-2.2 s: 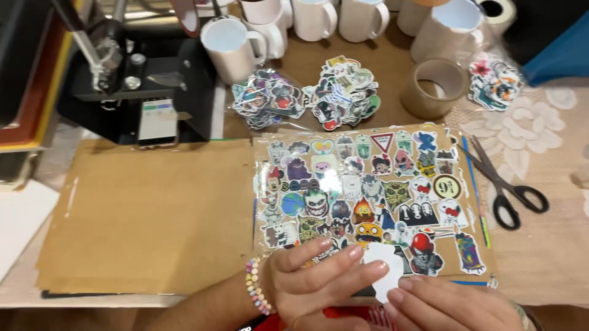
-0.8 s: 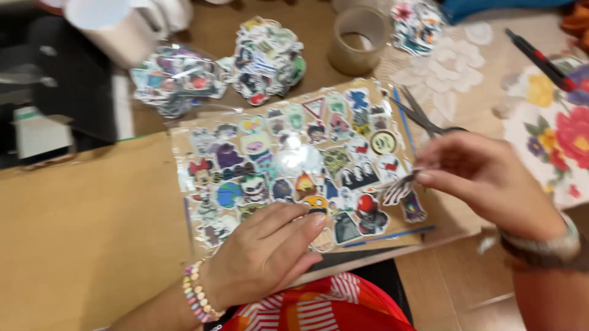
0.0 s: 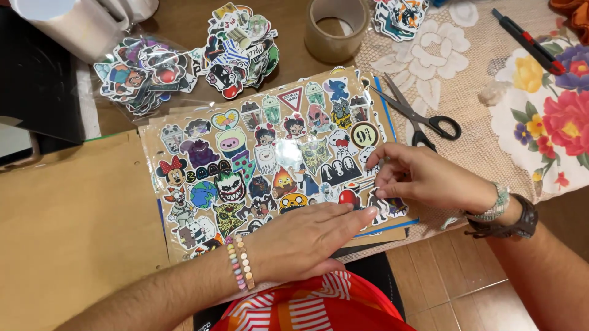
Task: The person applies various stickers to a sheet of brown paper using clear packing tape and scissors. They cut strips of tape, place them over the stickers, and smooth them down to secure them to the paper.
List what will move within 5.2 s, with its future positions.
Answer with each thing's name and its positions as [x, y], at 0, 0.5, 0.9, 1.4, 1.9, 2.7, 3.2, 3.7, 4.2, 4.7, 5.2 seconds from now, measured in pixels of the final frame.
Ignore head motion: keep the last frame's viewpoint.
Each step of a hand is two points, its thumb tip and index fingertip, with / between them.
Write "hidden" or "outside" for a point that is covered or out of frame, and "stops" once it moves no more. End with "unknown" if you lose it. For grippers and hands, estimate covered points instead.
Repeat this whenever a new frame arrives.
black-and-white monster sticker: [388, 204] [372, 203] [377, 212] [359, 229] [359, 229] hidden hidden hidden hidden hidden hidden
brown paper sheet with assorted cartoon and horror stickers: [271, 168] [271, 168] [271, 168] [271, 168] [267, 186] outside outside [37, 261] [41, 251] [24, 259] [24, 259]
left hand: [341, 272]/[370, 215] [361, 287]/[392, 222] [362, 293]/[380, 191] [110, 244]/[4, 216] [186, 267]/[126, 222] outside outside outside outside outside [54, 237]/[45, 232]
right hand: [377, 194]/[370, 173] [376, 192]/[373, 179] [389, 188]/[386, 171] [390, 237]/[388, 221] [404, 242]/[389, 222] [289, 102]/[287, 37] [55, 193]/[30, 129] [86, 175]/[98, 158] [123, 155]/[118, 131] [418, 141]/[416, 102] [427, 140]/[415, 117]

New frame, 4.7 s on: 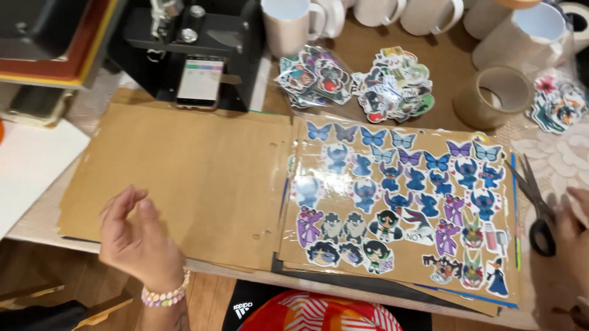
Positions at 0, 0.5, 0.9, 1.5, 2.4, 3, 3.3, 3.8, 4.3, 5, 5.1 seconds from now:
left hand: [142, 197]/[131, 190] [238, 180]/[234, 173] [258, 179]/[258, 173] [320, 151]/[324, 97] [341, 105]/[343, 58] [357, 132]/[365, 69] [397, 217]/[422, 145] [399, 198]/[392, 112] [341, 102]/[356, 85] [315, 69]/[340, 52] [384, 140]/[378, 76]
right hand: [541, 236]/[559, 200] [557, 240]/[552, 213] [549, 244]/[557, 212] [451, 171]/[446, 154] [399, 135]/[395, 120] [456, 157]/[455, 147] [438, 179]/[441, 151] [444, 175]/[438, 150] [445, 167]/[439, 141] [436, 183]/[443, 162] [438, 183]/[449, 168]

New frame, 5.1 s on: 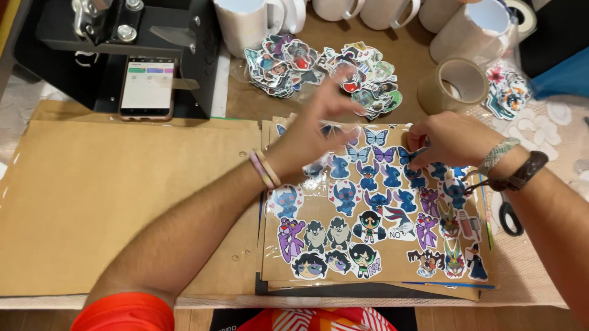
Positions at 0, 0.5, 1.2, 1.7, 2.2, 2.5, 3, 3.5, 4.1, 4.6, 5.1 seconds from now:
dark blue butterfly sticker: [408, 155] [407, 156] [406, 155] [408, 155] [405, 132] [397, 137] [397, 137] [397, 139] [399, 134] stops
left hand: [361, 132]/[350, 67] [372, 210]/[387, 139] [371, 211]/[386, 137] [370, 210]/[387, 135] [369, 210]/[385, 135] [369, 210]/[384, 134] [372, 205]/[386, 132] [372, 207]/[386, 133] [339, 109]/[325, 59] [325, 87]/[321, 59] [288, 126]/[296, 68]
right hand: [410, 170]/[419, 155] [409, 159]/[419, 159] [412, 158]/[415, 158] [413, 158]/[416, 156] [405, 136]/[408, 135] [396, 140]/[399, 140] [399, 139]/[397, 136] [398, 141]/[401, 120] [473, 146]/[476, 145] [471, 171]/[468, 162] [378, 161]/[374, 152]

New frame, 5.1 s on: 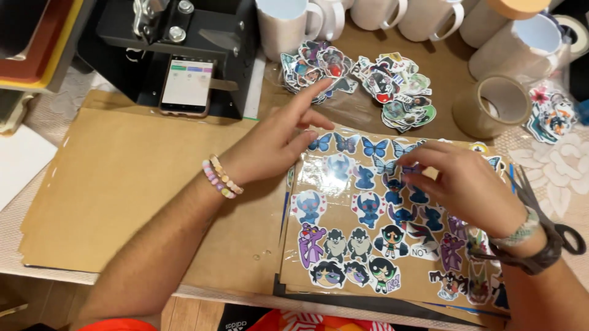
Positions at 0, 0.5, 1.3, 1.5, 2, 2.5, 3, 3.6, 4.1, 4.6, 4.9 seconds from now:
blue Stitch sticker with red hearts: [481, 216] [481, 216] [481, 216] [481, 216] [482, 214] [486, 214] [486, 216] [487, 210] [514, 202] [396, 185] [348, 203]
left hand: [316, 136]/[329, 79] [307, 165]/[329, 113] [305, 166]/[326, 113] [305, 165]/[324, 112] [305, 166]/[324, 112] [305, 167]/[323, 110] [305, 165]/[323, 109] [483, 253]/[504, 160] [471, 252]/[497, 159] [297, 170]/[279, 79] [302, 222]/[303, 130]
right hand: [403, 177]/[400, 167] [484, 162]/[487, 152] [471, 232]/[473, 198] [486, 233]/[482, 210] [480, 235]/[500, 211] [483, 220]/[499, 224] [485, 220]/[491, 217] [480, 212]/[495, 211] [515, 207]/[523, 202] [409, 193]/[409, 170] [358, 204]/[356, 178]

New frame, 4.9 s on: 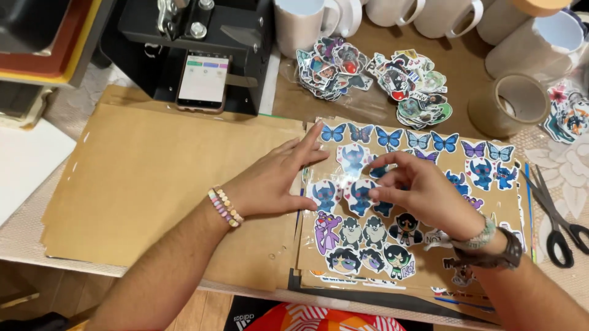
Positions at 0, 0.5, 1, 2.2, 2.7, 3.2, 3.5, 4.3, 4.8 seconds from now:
blue side-sitting Stitch sticker: [440, 208] [440, 208] [440, 208] [440, 208] [443, 206] [449, 208] [462, 165] [454, 157] [452, 160]
left hand: [318, 212]/[319, 122] [317, 211]/[318, 123] [315, 212]/[319, 124] [413, 237]/[441, 160] [436, 239]/[463, 157] [433, 237]/[459, 156] [430, 209]/[431, 113] [424, 211]/[448, 121] [424, 211]/[449, 119]
right hand: [372, 195]/[369, 171] [362, 194]/[369, 170] [343, 188]/[359, 176] [444, 221]/[448, 193] [445, 206]/[448, 205] [452, 211]/[455, 208] [459, 166]/[465, 156] [445, 163]/[450, 147] [442, 166]/[448, 152]

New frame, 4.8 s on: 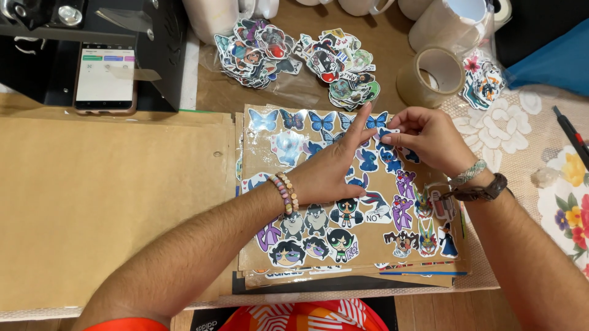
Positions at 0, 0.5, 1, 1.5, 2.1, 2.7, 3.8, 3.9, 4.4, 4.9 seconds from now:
blue wide-eared Stitch sticker: [359, 182] [359, 182] [359, 182] [359, 182] [359, 182] [356, 187] [267, 152] [266, 152] [263, 153] [256, 157]
left hand: [365, 192]/[374, 98] [365, 192]/[374, 98] [371, 149]/[340, 77] [266, 158]/[241, 53] [339, 222]/[349, 123] [347, 227]/[356, 137] [260, 190]/[228, 87] [260, 192]/[230, 93] [261, 192]/[232, 98] [258, 199]/[231, 105]
right hand: [381, 144]/[386, 130] [380, 141]/[395, 117] [447, 113]/[465, 111] [404, 192]/[402, 177] [359, 205]/[362, 177] [356, 187]/[366, 189] [269, 157]/[275, 134] [269, 158]/[273, 131] [263, 161]/[268, 131] [294, 106]/[313, 95]

